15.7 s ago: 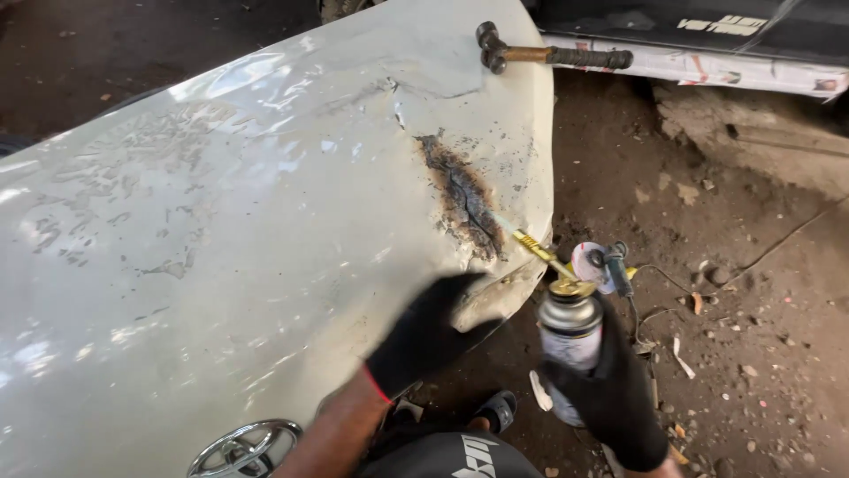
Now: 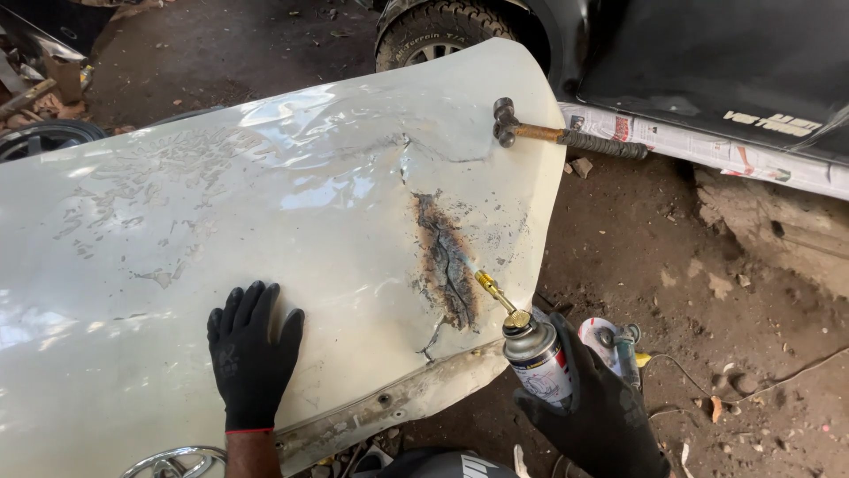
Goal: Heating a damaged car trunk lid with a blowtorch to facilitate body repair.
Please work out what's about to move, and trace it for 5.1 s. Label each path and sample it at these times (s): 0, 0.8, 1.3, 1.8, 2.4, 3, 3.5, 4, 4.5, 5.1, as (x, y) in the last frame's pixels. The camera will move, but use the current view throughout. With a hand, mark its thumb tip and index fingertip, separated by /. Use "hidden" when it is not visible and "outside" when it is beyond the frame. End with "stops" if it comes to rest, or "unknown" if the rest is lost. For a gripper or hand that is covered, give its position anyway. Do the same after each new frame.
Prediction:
gas canister blowtorch with brass nozzle: (543, 370) (541, 360) (540, 362) (537, 360) (533, 358) (515, 349) (494, 340) (477, 319) (476, 311) (457, 313)
right hand: (519, 397)/(549, 324) (516, 389)/(558, 304) (512, 390)/(556, 302) (514, 390)/(550, 305) (507, 390)/(536, 304) (491, 377)/(535, 296) (465, 358)/(518, 299) (452, 339)/(504, 271) (444, 326)/(500, 259) (430, 329)/(481, 261)

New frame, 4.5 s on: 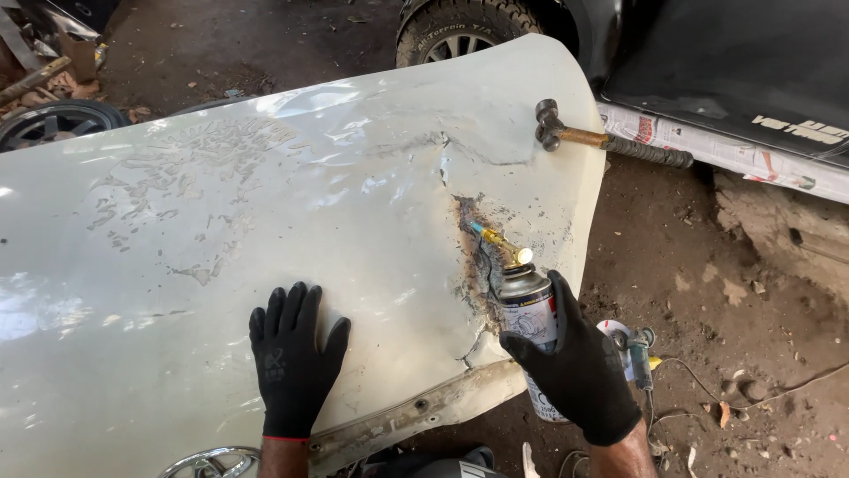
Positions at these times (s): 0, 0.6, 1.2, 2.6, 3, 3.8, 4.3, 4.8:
gas canister blowtorch with brass nozzle: (532, 323) (513, 324) (520, 322) (530, 325) (529, 322) (542, 330) (535, 331) (528, 337)
right hand: (501, 338)/(556, 269) (487, 341)/(536, 271) (495, 339)/(546, 271) (506, 341)/(544, 282) (507, 339)/(558, 279) (520, 347)/(570, 291) (513, 349)/(565, 289) (504, 351)/(555, 292)

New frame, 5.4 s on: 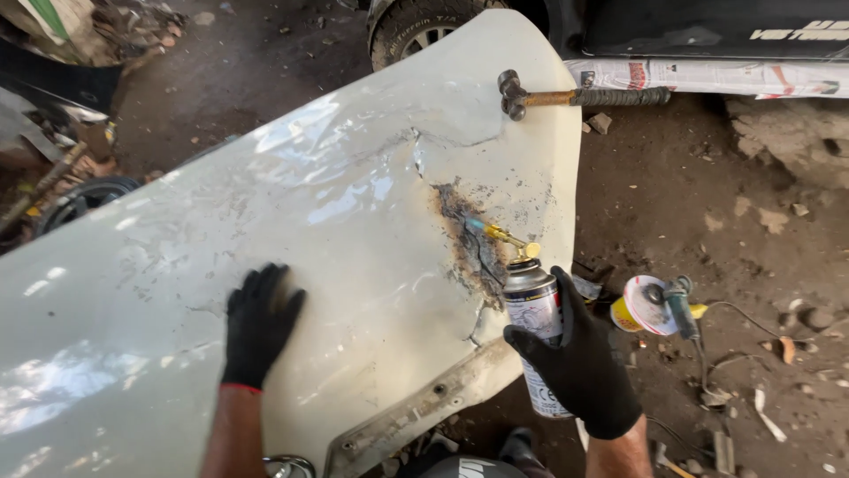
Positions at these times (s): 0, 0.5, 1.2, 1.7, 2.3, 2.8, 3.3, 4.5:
gas canister blowtorch with brass nozzle: (536, 321) (552, 328) (554, 325) (556, 331) (557, 327) (559, 327) (550, 328) (549, 330)
left hand: (299, 294)/(281, 268) (260, 266)/(231, 254) (257, 264)/(231, 255) (255, 264)/(229, 256) (254, 262)/(226, 252) stops
right hand: (510, 331)/(553, 270) (527, 346)/(563, 277) (529, 341)/(569, 272) (532, 345)/(563, 278) (531, 341)/(566, 276) (532, 341)/(563, 275) (526, 344)/(563, 278) (524, 346)/(567, 277)

